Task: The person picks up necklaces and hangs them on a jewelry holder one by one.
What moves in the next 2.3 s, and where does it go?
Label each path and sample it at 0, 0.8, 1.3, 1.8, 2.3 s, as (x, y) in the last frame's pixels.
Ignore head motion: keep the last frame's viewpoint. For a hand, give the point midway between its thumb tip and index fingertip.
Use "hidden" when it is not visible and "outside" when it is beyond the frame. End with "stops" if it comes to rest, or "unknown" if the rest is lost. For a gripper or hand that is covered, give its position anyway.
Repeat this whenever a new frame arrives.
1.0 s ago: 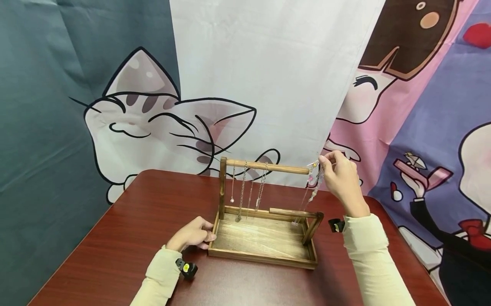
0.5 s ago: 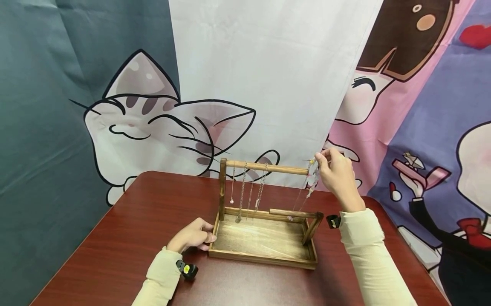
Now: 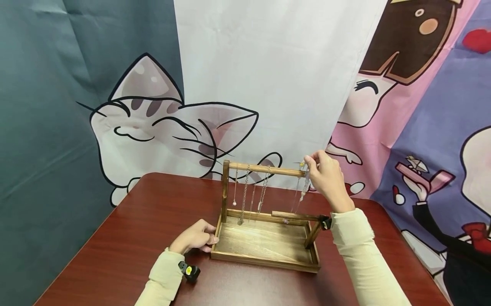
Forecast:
thin chain necklace with pink and white pieces: (302, 188) (282, 189) (276, 189) stops
right hand: (308, 159) (288, 161) (282, 161) (283, 161) (290, 164)

